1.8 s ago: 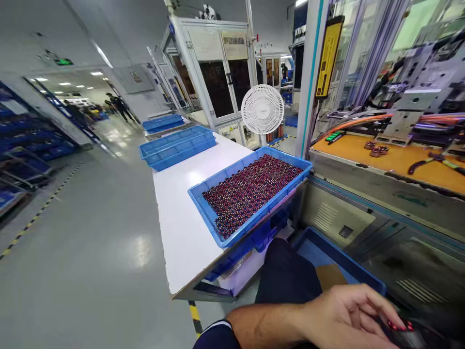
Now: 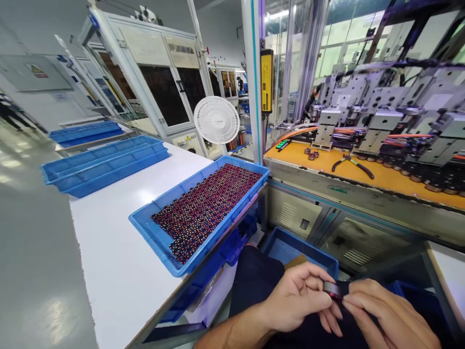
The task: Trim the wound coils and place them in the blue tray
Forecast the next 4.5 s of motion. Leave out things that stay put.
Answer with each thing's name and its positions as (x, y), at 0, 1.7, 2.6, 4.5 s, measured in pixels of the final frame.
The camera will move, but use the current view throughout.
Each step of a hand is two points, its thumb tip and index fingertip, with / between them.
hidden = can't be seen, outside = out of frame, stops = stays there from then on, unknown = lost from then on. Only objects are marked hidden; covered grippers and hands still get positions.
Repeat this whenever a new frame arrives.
red wire-wound stator coil: (332, 290) (313, 279) (316, 280) (271, 245)
left hand: (331, 301)/(333, 283) (324, 301)/(314, 265) (313, 293)/(320, 275) (270, 253)/(273, 247)

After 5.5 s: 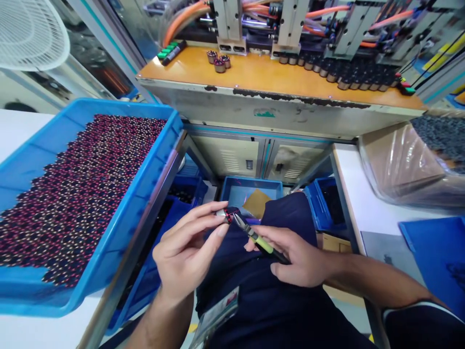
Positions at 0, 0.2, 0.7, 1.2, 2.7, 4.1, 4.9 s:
red wire-wound stator coil: (225, 215) (224, 215) (224, 216) (221, 222) (225, 230) outside outside
black and green cutting pliers: (256, 238) (257, 235) (256, 236) (266, 236) (259, 240) hidden hidden
left hand: (225, 227)/(227, 220) (225, 228)/(226, 220) (224, 229)/(226, 221) (225, 235)/(199, 227) (226, 244)/(202, 233) (14, 266)/outside outside
right hand: (272, 273)/(243, 232) (272, 269)/(244, 229) (274, 265)/(250, 253) (283, 265)/(253, 237) (280, 271)/(266, 266) unknown

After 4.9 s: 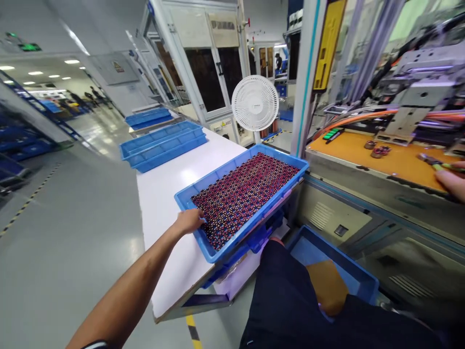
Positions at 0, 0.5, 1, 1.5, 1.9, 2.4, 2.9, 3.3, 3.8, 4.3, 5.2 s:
black and green cutting pliers: hidden (427, 177) (420, 160) (422, 163) (438, 161) (448, 171) stops
red wire-wound stator coil: (378, 153) (378, 153) (378, 153) (369, 149) (354, 231) (383, 325) (379, 332) (378, 335) (385, 334) stops

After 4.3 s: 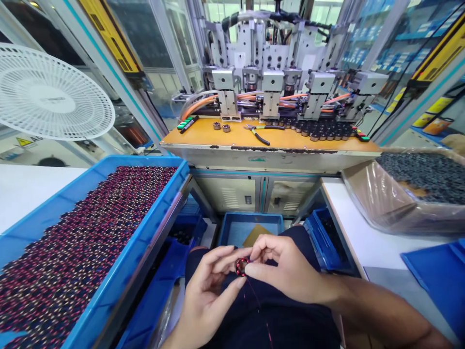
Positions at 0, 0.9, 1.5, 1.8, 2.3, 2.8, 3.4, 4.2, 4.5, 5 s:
red wire-wound stator coil: (242, 267) (244, 268) (242, 272) (243, 279) (245, 291) (247, 294) (251, 298) (247, 311) (246, 313) (240, 318)
left hand: (240, 276)/(232, 249) (247, 276)/(242, 258) (242, 278)/(231, 248) (254, 292)/(237, 240) (243, 302)/(245, 280) (248, 308)/(247, 285) (252, 316)/(250, 291) (244, 344)/(248, 292) outside/(251, 303) outside/(242, 303)
right hand: (247, 267)/(253, 264) (245, 283)/(257, 276) (258, 278)/(265, 285) (246, 297)/(245, 283) (248, 277)/(257, 278) (254, 286)/(253, 295) (259, 286)/(266, 301) (261, 307)/(261, 316) (259, 310)/(259, 320) (255, 317)/(254, 324)

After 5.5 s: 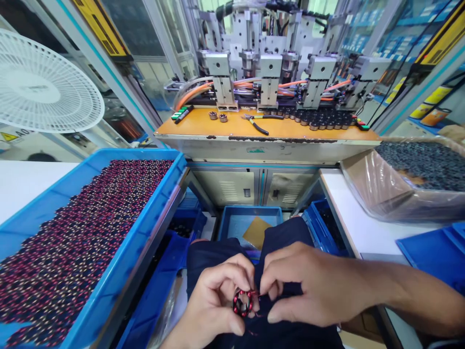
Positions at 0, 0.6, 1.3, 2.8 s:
red wire-wound stator coil: (243, 302) (242, 297) (250, 273) (255, 259)
left hand: (241, 344)/(249, 296) (235, 328)/(246, 287) (253, 310)/(254, 258) (257, 270)/(256, 259)
right hand: (265, 308)/(261, 297) (262, 303)/(256, 297) (264, 276)/(260, 280) (271, 258)/(268, 265)

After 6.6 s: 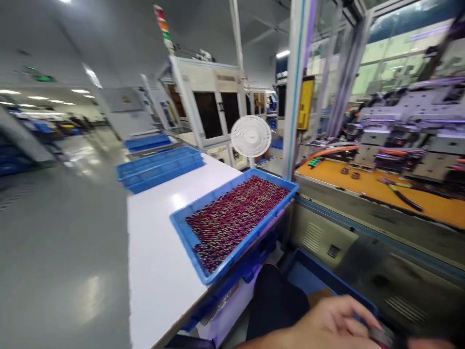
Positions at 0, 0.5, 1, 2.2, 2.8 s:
red wire-wound stator coil: (381, 336) (372, 320) (370, 321) (396, 336) (392, 331)
left hand: outside/(375, 327) (371, 332)/(361, 309) (379, 344)/(373, 319) outside/(398, 325) (383, 339)/(390, 329)

